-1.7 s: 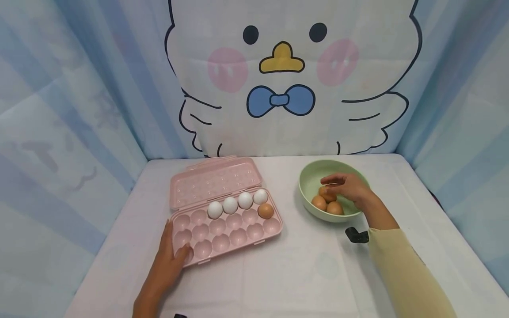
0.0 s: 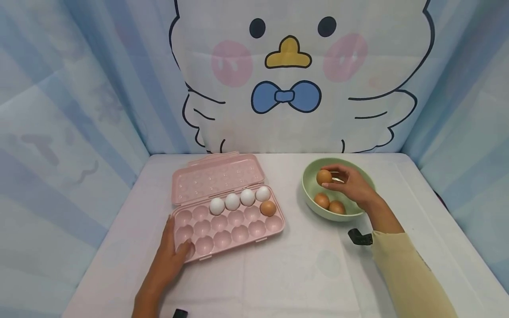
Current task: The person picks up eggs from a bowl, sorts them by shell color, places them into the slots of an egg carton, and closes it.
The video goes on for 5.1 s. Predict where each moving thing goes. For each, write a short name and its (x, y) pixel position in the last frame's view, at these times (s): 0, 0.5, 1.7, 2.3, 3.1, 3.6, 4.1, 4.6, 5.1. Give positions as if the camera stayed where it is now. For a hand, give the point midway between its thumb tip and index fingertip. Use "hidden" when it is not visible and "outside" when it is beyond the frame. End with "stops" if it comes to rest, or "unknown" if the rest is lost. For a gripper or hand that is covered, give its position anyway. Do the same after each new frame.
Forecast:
brown egg: (324, 178) (326, 177) (271, 196) (257, 205) (253, 212) stops
right hand: (323, 177) (323, 177) (269, 196) (256, 205) (253, 211) (254, 210) (259, 204) (296, 184) (327, 183)

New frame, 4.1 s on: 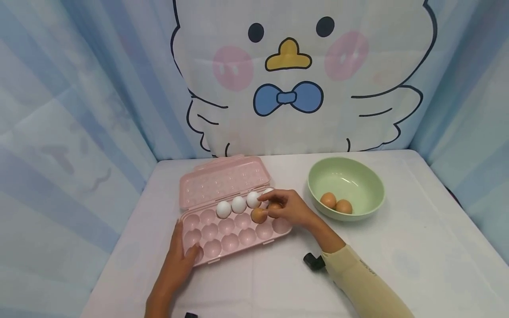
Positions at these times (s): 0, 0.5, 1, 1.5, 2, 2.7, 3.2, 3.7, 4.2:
brown egg: (328, 201) (328, 201) (328, 201) (327, 199) (327, 199) (330, 183) (300, 188) (270, 195) (247, 210)
right hand: (264, 206) (300, 185) (332, 183) (325, 197) (326, 200) (330, 181) (302, 187) (270, 195) (249, 209)

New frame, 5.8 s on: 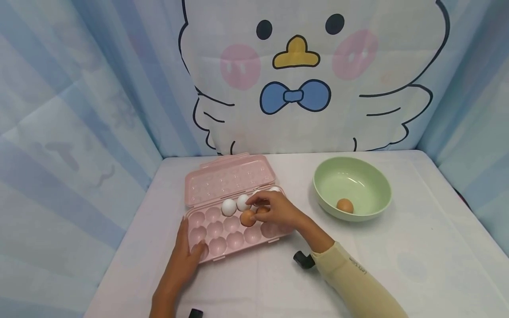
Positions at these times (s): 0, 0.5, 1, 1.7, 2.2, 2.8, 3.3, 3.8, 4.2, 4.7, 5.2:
brown egg: (344, 206) (344, 206) (344, 206) (344, 206) (345, 206) (345, 203) (346, 189) (334, 182) (306, 184) (264, 194) (243, 205)
right hand: (253, 210) (270, 197) (323, 182) (347, 188) (343, 204) (342, 202) (344, 187) (334, 180) (306, 182) (266, 193) (244, 206)

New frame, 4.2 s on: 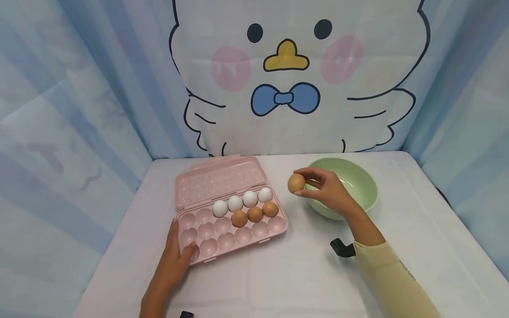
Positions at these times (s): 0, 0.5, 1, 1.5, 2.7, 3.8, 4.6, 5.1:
brown egg: (296, 184) (255, 195) (234, 205) (226, 213) (222, 226) stops
pink plastic egg carton: (229, 208) (229, 208) (229, 208) (229, 208) (229, 208) (228, 210) (227, 206) (230, 221)
right hand: (296, 183) (257, 193) (235, 206) (227, 213) (232, 209) (260, 169) (266, 167) (283, 176)

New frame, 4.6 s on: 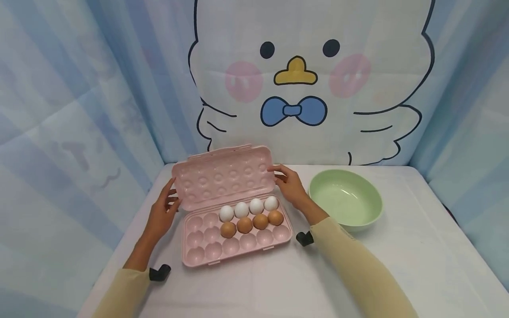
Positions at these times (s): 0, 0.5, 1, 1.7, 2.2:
pink plastic egg carton: (234, 210) (237, 225) (238, 233) stops
left hand: (181, 188) (174, 214) (199, 232) (232, 247) (235, 248)
right hand: (273, 175) (289, 184) (279, 214) (263, 236) (263, 236)

